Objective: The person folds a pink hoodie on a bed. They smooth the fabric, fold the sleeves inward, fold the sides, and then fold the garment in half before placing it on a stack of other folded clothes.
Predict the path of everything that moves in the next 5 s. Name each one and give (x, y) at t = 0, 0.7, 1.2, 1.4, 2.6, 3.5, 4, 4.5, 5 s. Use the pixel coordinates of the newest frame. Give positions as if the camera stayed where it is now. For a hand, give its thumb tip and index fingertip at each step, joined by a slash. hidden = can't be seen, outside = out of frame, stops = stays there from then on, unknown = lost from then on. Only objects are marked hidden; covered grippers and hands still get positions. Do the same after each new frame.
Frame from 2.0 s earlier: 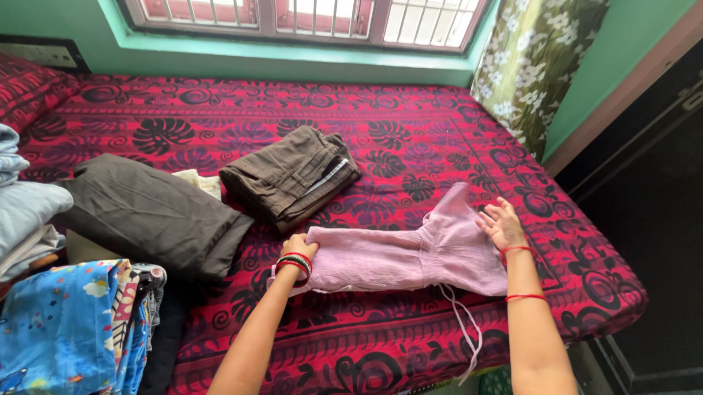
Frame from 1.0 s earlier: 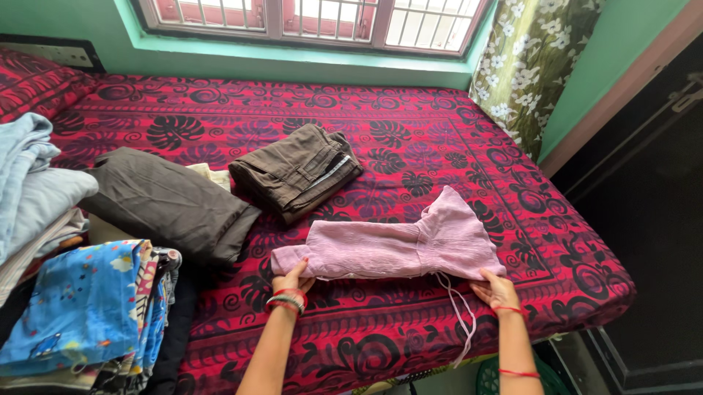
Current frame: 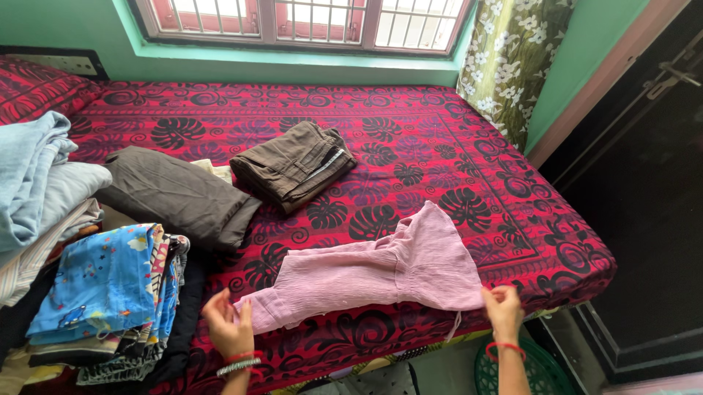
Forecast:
left hand: (249, 302)/(229, 296) (263, 255)/(257, 262) (264, 254)/(257, 262) (263, 254)/(256, 261) (263, 255)/(256, 263) (262, 254)/(257, 261) (261, 253)/(256, 260) (276, 256)/(259, 260) (251, 321)/(240, 316)
right hand: (483, 287)/(493, 288) (425, 217)/(413, 203) (433, 242)/(437, 242) (422, 229)/(422, 222) (412, 201)/(398, 190) (452, 277)/(451, 266) (418, 279)/(419, 256) (389, 304)/(393, 292) (314, 313)/(318, 282)

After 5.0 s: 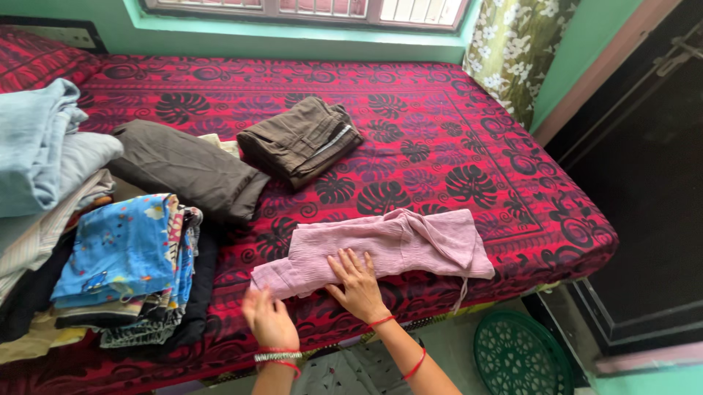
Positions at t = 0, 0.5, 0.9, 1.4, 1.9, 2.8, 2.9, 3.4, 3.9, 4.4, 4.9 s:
pink hoodie: (376, 246) (378, 246) (404, 240) (404, 239) (402, 240) (409, 251) (411, 251) (413, 250) (412, 251) (414, 250) (405, 246)
left hand: (264, 293)/(253, 289) (291, 259)/(283, 256) (382, 239)/(373, 228) (374, 280)/(373, 252) (335, 254)/(325, 241) (366, 262)/(365, 230) (377, 258)/(377, 231) (420, 273)/(404, 242) (419, 275)/(404, 242) (445, 282)/(431, 247) (419, 249)/(415, 238)
right hand: (326, 286)/(329, 256) (328, 288)/(333, 258) (364, 263)/(367, 245) (391, 257)/(397, 240) (345, 273)/(358, 239) (429, 256)/(427, 252) (431, 256)/(431, 253) (460, 267)/(466, 263) (455, 288)/(463, 287) (461, 283)/(458, 280) (451, 279)/(446, 265)

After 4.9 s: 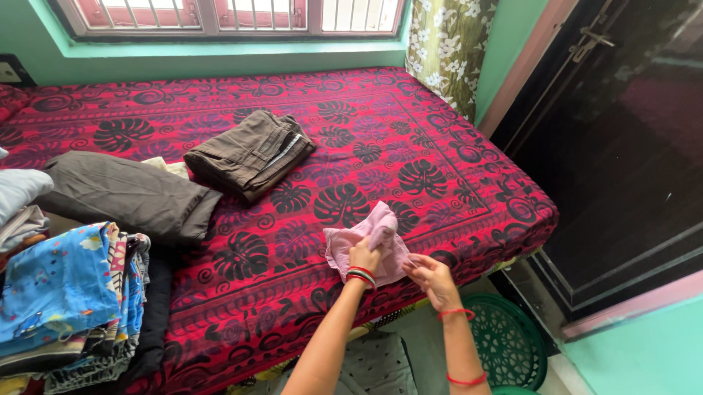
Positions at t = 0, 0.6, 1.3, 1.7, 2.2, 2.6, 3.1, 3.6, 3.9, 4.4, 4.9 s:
pink hoodie: (368, 246) (363, 244) (367, 250) (369, 253) (367, 253) (374, 247) (362, 240) (354, 254) stops
left hand: (382, 247)/(378, 237) (384, 251)/(381, 235) (390, 262)/(381, 234) (377, 268)/(353, 233) (354, 254)/(341, 247) (355, 242)/(360, 240) (351, 251)/(346, 234) (344, 277)/(345, 260) (360, 287)/(342, 240) (352, 304)/(364, 281) (361, 293)/(346, 276)
right hand: (415, 271)/(409, 258) (394, 250)/(391, 243) (384, 240)/(386, 226) (382, 247)/(390, 229) (375, 268)/(378, 241) (374, 283)/(380, 244) (382, 246)/(373, 230) (380, 245)/(388, 236) (381, 264)/(389, 242) (359, 302)/(376, 269) (385, 267)/(391, 274)

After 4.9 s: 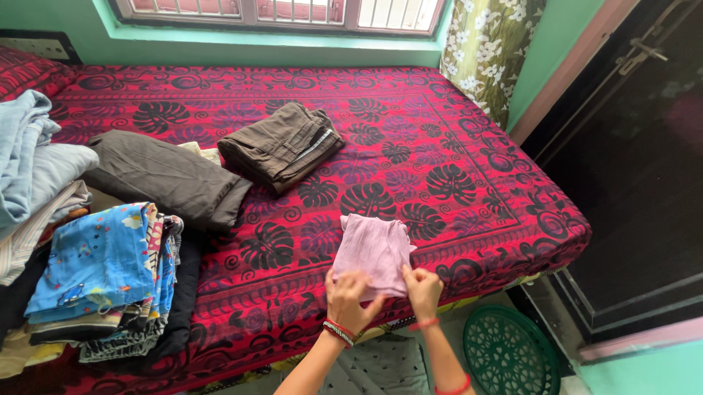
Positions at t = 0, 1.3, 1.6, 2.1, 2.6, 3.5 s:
pink hoodie: (373, 255) (427, 226) stops
left hand: (380, 293)/(367, 275) (423, 254)/(409, 224) (433, 277)/(421, 243) (433, 293)/(420, 249) (431, 294)/(421, 253) (358, 291)/(333, 262)
right hand: (404, 269)/(409, 276) (439, 242)/(454, 224) (441, 249)/(454, 230) (439, 248)/(452, 231) (439, 250)/(453, 233) (437, 256)/(471, 235)

